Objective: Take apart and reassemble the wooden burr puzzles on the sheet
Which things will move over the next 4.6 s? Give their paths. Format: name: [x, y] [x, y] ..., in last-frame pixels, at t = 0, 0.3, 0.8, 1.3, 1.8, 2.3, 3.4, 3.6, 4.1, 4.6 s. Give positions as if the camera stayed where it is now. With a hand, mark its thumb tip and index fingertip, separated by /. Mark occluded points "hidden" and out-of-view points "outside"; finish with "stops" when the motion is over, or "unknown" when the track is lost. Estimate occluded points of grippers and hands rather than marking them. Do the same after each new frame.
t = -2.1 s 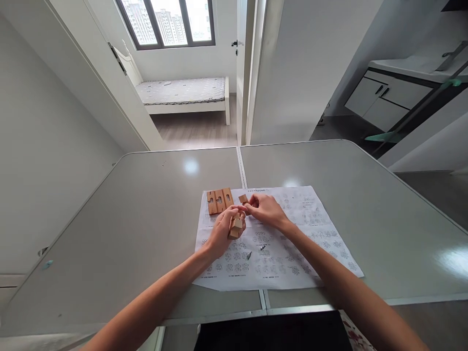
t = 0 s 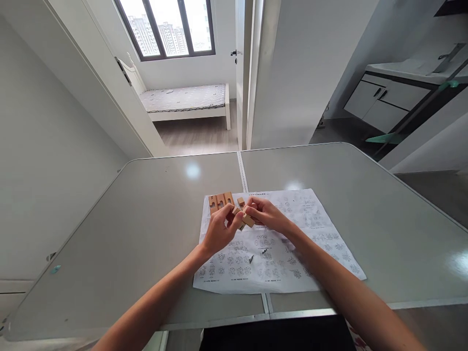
small notched light wood block: [238, 215] [244, 211] [243, 209] [243, 207] stops
small notched light wood block: [247, 216] [245, 205] [248, 195] [247, 200] stops
left hand: [242, 213]/[236, 223] [244, 221]/[244, 217] [241, 219]/[240, 218] [235, 213]/[241, 212] [237, 224]/[245, 226] [246, 242]/[244, 250] stops
right hand: [244, 209]/[250, 214] [245, 201]/[255, 207] [254, 190]/[261, 198] [250, 200]/[256, 203] [252, 197]/[255, 205] [235, 225]/[252, 231] stops

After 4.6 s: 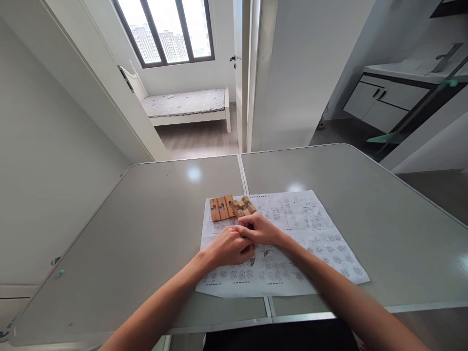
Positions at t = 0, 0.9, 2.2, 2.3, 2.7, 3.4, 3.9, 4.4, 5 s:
left hand: [250, 244]/[246, 252] [250, 244]/[246, 252] [249, 243]/[248, 250] [248, 244]/[249, 250] [238, 237]/[243, 245] [231, 215]/[229, 195] [233, 221]/[233, 197] [233, 216]/[231, 196] [233, 215]/[227, 194]
right hand: [236, 229]/[252, 233] [236, 229]/[252, 233] [236, 229]/[251, 234] [235, 229]/[249, 235] [236, 223]/[236, 227] [233, 224]/[236, 225] [234, 224]/[236, 226] [233, 228]/[236, 230] [236, 229]/[237, 231]

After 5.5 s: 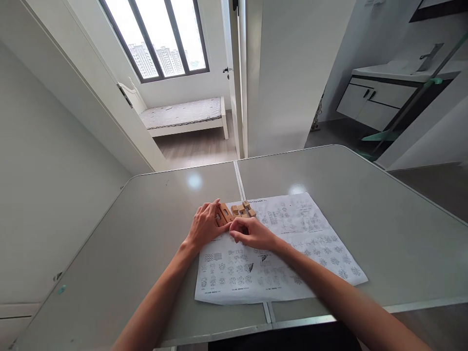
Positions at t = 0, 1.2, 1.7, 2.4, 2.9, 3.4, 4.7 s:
flat slotted wooden puzzle piece with notch: hidden hidden hidden hidden hidden [240, 255] [238, 242]
flat wooden puzzle piece with C-shaped slot: [220, 216] [220, 216] [221, 217] [234, 231] [239, 241] [243, 253] [249, 251]
flat wooden puzzle piece with closed slot: [227, 213] [226, 210] [227, 212] [242, 228] [249, 238] [256, 250] [259, 251]
left hand: [231, 222]/[222, 200] [230, 221]/[223, 200] [233, 223]/[226, 201] [244, 241]/[245, 214] [252, 253]/[254, 222] [259, 271]/[263, 234] [238, 246]/[229, 244]
right hand: [232, 235]/[233, 238] [231, 236]/[233, 239] [231, 226]/[234, 229] [244, 206]/[247, 211] [247, 203]/[249, 208] [247, 202]/[249, 208] [259, 264]/[259, 237]

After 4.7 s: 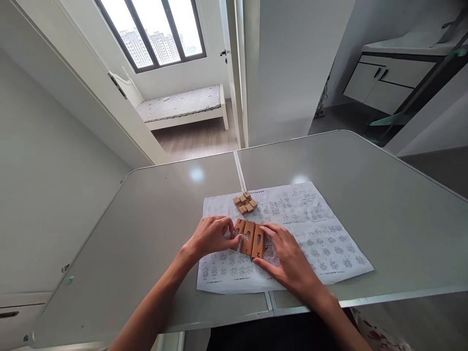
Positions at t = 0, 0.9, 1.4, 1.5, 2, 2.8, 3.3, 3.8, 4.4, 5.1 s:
flat slotted wooden puzzle piece with notch: [238, 233] [237, 226] [250, 228] [252, 235] [251, 237] [259, 243] [259, 242] [259, 242] [256, 237] [265, 246]
left hand: [237, 237]/[229, 235] [232, 235]/[229, 230] [243, 227]/[246, 227] [246, 230]/[250, 231] [245, 230]/[250, 233] [249, 233]/[257, 234] [249, 233]/[259, 229] [249, 233]/[259, 229] [244, 225]/[251, 228] [254, 234]/[252, 248]
right hand: [258, 255]/[259, 228] [258, 257]/[262, 229] [261, 258]/[268, 225] [260, 259]/[267, 225] [259, 260]/[265, 225] [258, 258]/[260, 225] [257, 258]/[260, 227] [257, 258]/[259, 228] [259, 257]/[267, 222] [257, 257]/[265, 221]

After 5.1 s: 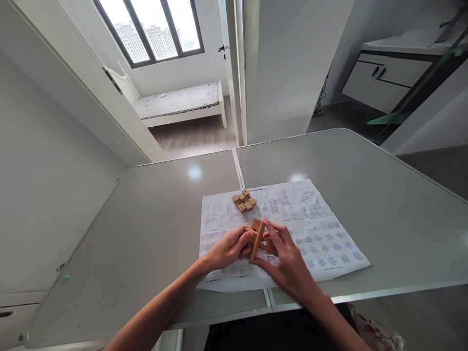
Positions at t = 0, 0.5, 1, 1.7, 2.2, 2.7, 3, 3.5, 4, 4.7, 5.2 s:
flat slotted wooden puzzle piece with notch: [263, 244] [265, 245] [248, 220] [251, 225] [261, 241] [259, 246] [260, 246] [259, 247] [259, 249] [278, 246] [280, 250]
flat wooden puzzle piece with C-shaped slot: [254, 230] [254, 230] [250, 242] [256, 245] [286, 225] [268, 235] [269, 235] [269, 238] [272, 234] [269, 239] [270, 243]
flat wooden puzzle piece with closed slot: [257, 241] [257, 242] [240, 222] [243, 223] [252, 236] [253, 241] [254, 239] [256, 243] [256, 241] [256, 239] [257, 244]
left hand: [252, 232]/[251, 245] [253, 233]/[257, 240] [237, 215]/[237, 225] [237, 215]/[238, 226] [246, 227]/[249, 234] [252, 238]/[255, 242] [251, 239]/[255, 242] [253, 244]/[258, 245] [251, 240]/[255, 242] [251, 241]/[253, 242] [252, 246]/[257, 246]
right hand: [255, 254]/[264, 219] [254, 257]/[262, 220] [256, 253]/[252, 230] [253, 254]/[253, 230] [276, 232]/[294, 214] [263, 250]/[276, 220] [265, 249]/[274, 221] [265, 258]/[271, 226] [268, 251]/[278, 222] [266, 257]/[274, 224] [266, 261]/[272, 226]

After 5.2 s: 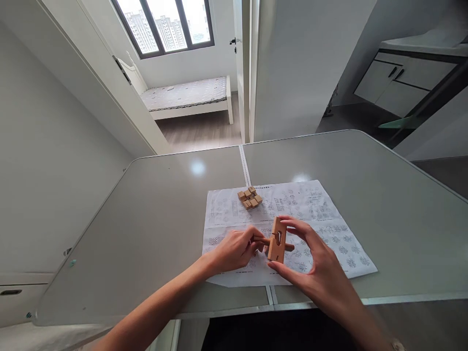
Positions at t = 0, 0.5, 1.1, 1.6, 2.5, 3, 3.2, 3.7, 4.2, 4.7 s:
flat slotted wooden puzzle piece with notch: [286, 248] [288, 249] [283, 249] [281, 246] [276, 245] [280, 250] [279, 251] [279, 247] [304, 210] [314, 188]
flat wooden puzzle piece with C-shaped slot: [278, 240] [279, 243] [272, 246] [268, 241] [261, 244] [268, 247] [267, 248] [269, 246] [295, 208] [306, 185]
flat wooden puzzle piece with closed slot: [263, 240] [264, 243] [262, 242] [261, 235] [258, 235] [272, 239] [272, 241] [271, 236] [294, 201] [304, 179]
left hand: [258, 242]/[262, 243] [258, 243]/[262, 245] [257, 243]/[262, 244] [268, 262]/[266, 232] [259, 250]/[261, 230] [257, 248]/[268, 236] [258, 240]/[262, 240] [256, 232]/[253, 235] [253, 230]/[256, 223] [253, 231]/[257, 229]
right hand: [273, 257]/[281, 223] [275, 261]/[276, 225] [271, 260]/[271, 227] [263, 255]/[271, 225] [256, 255]/[264, 227] [263, 261]/[272, 234] [263, 263]/[271, 236] [264, 260]/[275, 230] [288, 217]/[303, 200] [299, 191]/[317, 179]

